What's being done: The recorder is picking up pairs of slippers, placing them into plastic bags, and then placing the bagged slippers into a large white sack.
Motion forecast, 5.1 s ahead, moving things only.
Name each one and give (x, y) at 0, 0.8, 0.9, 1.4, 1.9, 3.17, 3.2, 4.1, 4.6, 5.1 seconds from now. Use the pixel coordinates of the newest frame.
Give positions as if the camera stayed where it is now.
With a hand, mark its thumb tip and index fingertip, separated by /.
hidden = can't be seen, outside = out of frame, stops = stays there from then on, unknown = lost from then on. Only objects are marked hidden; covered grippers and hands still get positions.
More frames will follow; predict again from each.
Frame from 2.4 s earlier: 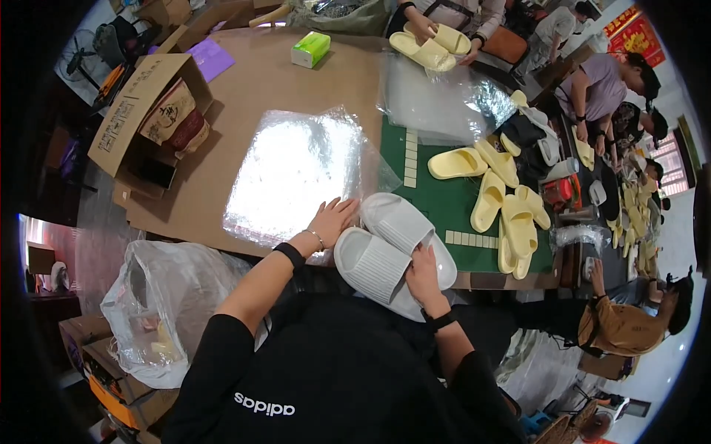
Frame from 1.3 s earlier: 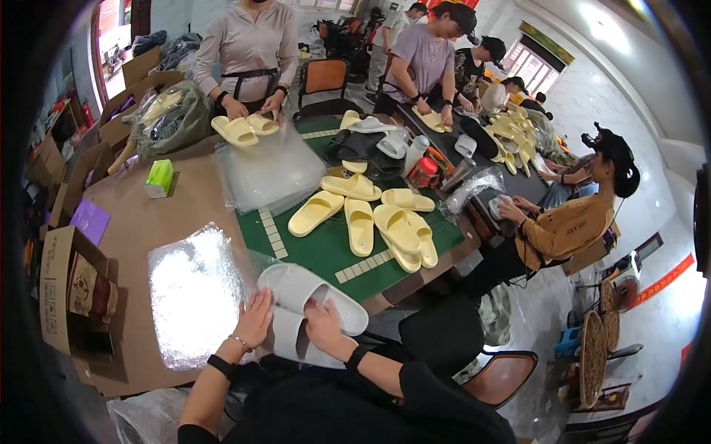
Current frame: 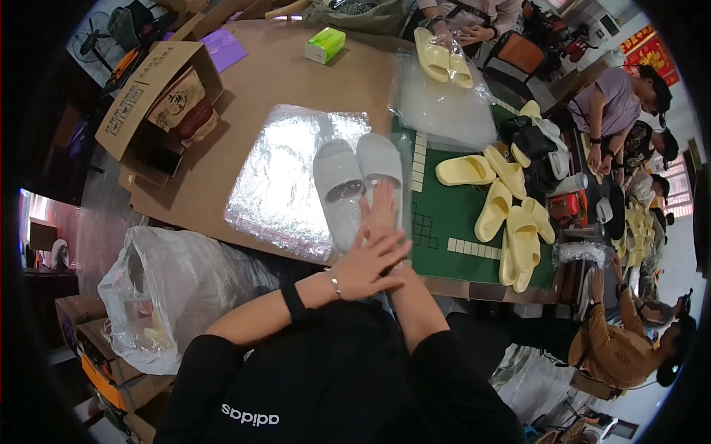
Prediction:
pair of light gray slippers: (358, 189) (354, 193) (357, 197) (368, 198) (367, 152) (163, 322) (165, 322) (173, 284) (195, 313) (195, 313)
clear plastic bag: (361, 200) (363, 216) (363, 216) (370, 204) (374, 154) (178, 314) (180, 315) (183, 282) (198, 316) (198, 316)
large white sack: (172, 297) (172, 297) (172, 297) (172, 297) (172, 297) (172, 297) (172, 297) (159, 309) (169, 299) (176, 332)
left hand: (399, 281)/(408, 243) (323, 256)/(325, 262) (317, 256)/(318, 263) (372, 253)/(372, 252) (336, 306)/(339, 287) (145, 343)/(123, 340) (147, 345)/(126, 339) (176, 242)/(162, 236) (128, 308)/(113, 317) (141, 369)/(142, 365)
right hand: (365, 203)/(378, 187) (410, 242)/(413, 243) (417, 243)/(419, 245) (406, 229)/(384, 239) (415, 211)/(405, 196) (180, 285)/(159, 257) (180, 284)/(151, 261) (203, 241)/(196, 231) (209, 247)/(220, 240) (247, 270)/(265, 256)

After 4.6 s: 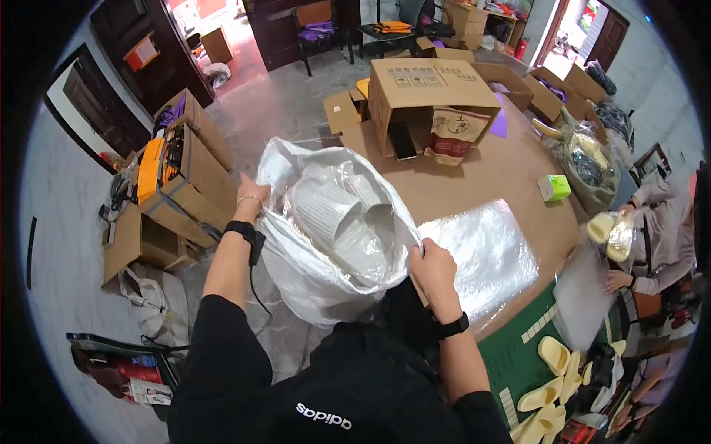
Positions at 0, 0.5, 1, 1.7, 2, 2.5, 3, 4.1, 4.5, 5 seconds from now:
large white sack: (333, 233) (327, 266) (306, 247) (324, 244) (334, 245) (351, 249) stops
pair of yellow slippers: (539, 424) (539, 424) (539, 424) (539, 424) (539, 424) (539, 424) (535, 423) (506, 355) (490, 353) (495, 373)
left hand: (267, 184)/(244, 171) (232, 231)/(235, 229) (188, 218)/(193, 215) (330, 274)/(338, 220) (353, 281)/(367, 236) (364, 234)/(371, 213) (441, 314)/(439, 296) (431, 297)/(455, 287) (436, 295)/(455, 285) (453, 294)/(454, 289)
right hand: (417, 248)/(424, 251) (434, 291)/(447, 295) (406, 198)/(409, 234) (427, 204)/(430, 218) (394, 211)/(393, 225) (506, 349)/(508, 346) (531, 427)/(533, 433) (518, 377)/(526, 375) (479, 362)/(490, 359) (491, 380)/(505, 377)

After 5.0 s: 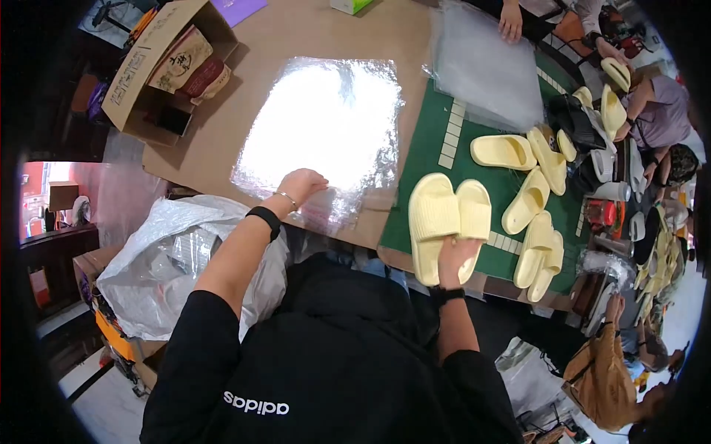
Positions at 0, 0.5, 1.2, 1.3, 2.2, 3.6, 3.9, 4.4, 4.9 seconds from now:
large white sack: (176, 266) (176, 266) (176, 266) (176, 266) (176, 266) (176, 266) (176, 266) (176, 266) (167, 295)
pair of yellow slippers: (448, 225) (448, 251) (400, 230) (401, 229) (405, 147) (409, 148) (391, 148) (241, 99) (173, 322)
clear plastic bag: (328, 150) (352, 149) (368, 137) (369, 137) (405, 165) (405, 169) (402, 150) (284, 108) (186, 314)
left hand: (324, 191)/(323, 182) (349, 166)/(352, 173) (378, 185)/(392, 168) (387, 194)/(403, 175) (422, 251)/(435, 220) (366, 188)/(371, 186) (434, 240)/(443, 236) (244, 350)/(228, 317) (225, 372)/(220, 367)
right hand: (450, 235)/(465, 221) (451, 259)/(479, 243) (401, 234)/(415, 227) (400, 232)/(413, 227) (414, 164)/(431, 152) (461, 208)/(455, 208) (501, 199)/(463, 186) (401, 89)/(358, 88) (170, 270)/(162, 237)

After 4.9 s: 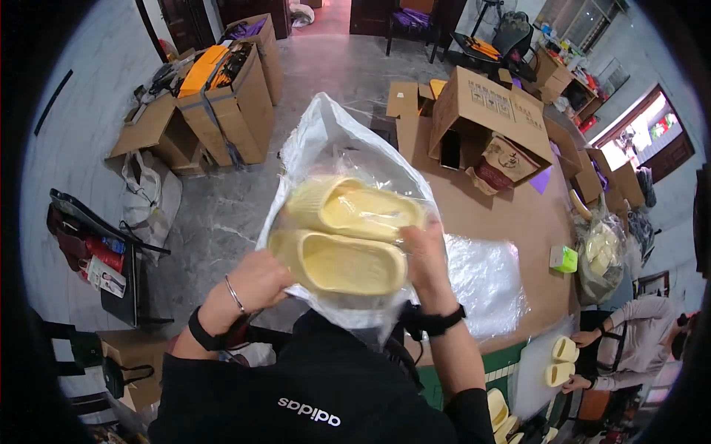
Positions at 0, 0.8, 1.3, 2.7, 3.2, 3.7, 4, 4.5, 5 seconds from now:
pair of yellow slippers: (347, 235) (328, 218) (339, 220) stops
clear plastic bag: (350, 244) (329, 223) (343, 222) stops
pair of light gray slippers: outside outside outside (458, 380) (450, 371) (439, 404) (434, 385) (427, 395) (427, 391)
clear plastic bag: hidden hidden hidden (476, 297) (469, 290) (474, 306) (476, 313) (467, 307) (475, 299)
left hand: (285, 293)/(287, 285) (336, 259)/(364, 204) (428, 308)/(463, 299) (446, 324)/(466, 315) (425, 310)/(446, 310) (461, 329)/(454, 325) (460, 341)/(456, 340) (436, 348)/(440, 344) (437, 327)/(451, 331)
right hand: (401, 230)/(418, 210) (432, 254)/(446, 244) outside (453, 383)/(469, 400) (443, 373)/(452, 376) (428, 412)/(442, 415) (425, 401)/(435, 398) (418, 406)/(427, 405) (419, 400)/(425, 402)

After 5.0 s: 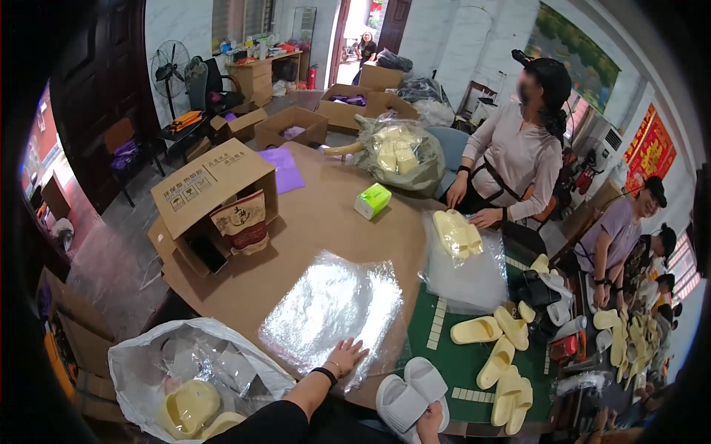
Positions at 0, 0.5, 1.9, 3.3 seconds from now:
pair of light gray slippers: (412, 400) (399, 392) (394, 332) (382, 338)
clear plastic bag: (350, 316) (364, 314) (396, 346) (383, 349)
left hand: (357, 362)/(368, 350) (374, 356)/(380, 345) (404, 391)/(418, 377) (369, 367)/(356, 376)
right hand: (419, 407)/(424, 402) (406, 397)/(409, 396) (394, 337)/(402, 332) (412, 365)/(402, 376)

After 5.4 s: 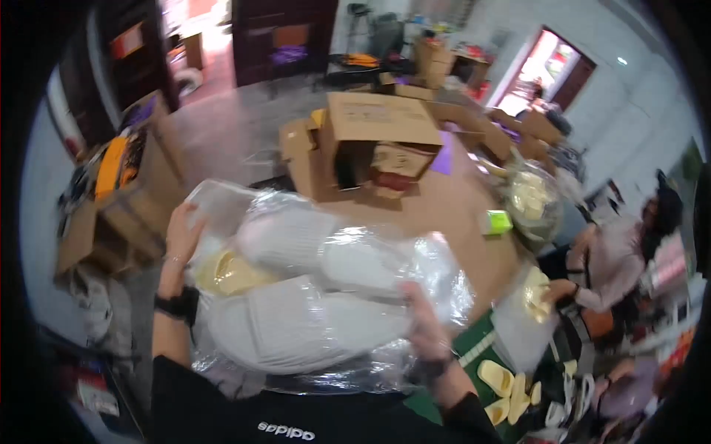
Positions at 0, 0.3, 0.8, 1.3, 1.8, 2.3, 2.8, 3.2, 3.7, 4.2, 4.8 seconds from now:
large white sack: (228, 239) (228, 239) (266, 277) (264, 276) (257, 279) (262, 255) stops
pair of light gray slippers: (311, 289) (295, 236) (303, 232) (307, 233) (280, 230) (436, 288) stops
clear plastic bag: (322, 297) (285, 256) (298, 262) (299, 264) (277, 255) (288, 245) stops
pair of yellow slippers: outside outside outside outside outside outside outside outside outside (434, 393) (430, 383)
left hand: (204, 220)/(194, 205) (234, 243)/(232, 218) (278, 259)/(273, 222) (292, 270)/(286, 239) (277, 237)/(269, 220) (358, 235)/(361, 219) (430, 359)/(435, 346) (378, 321)/(386, 299) (371, 337)/(397, 315) (371, 324)/(390, 315) (392, 323)/(399, 323)
right hand: (390, 300)/(389, 288) (306, 242)/(295, 251) (353, 249)/(373, 239) (354, 248)/(356, 244) (329, 261)/(333, 261) (384, 293)/(385, 286) outside outside outside (417, 397)/(425, 396) (416, 387)/(430, 399)

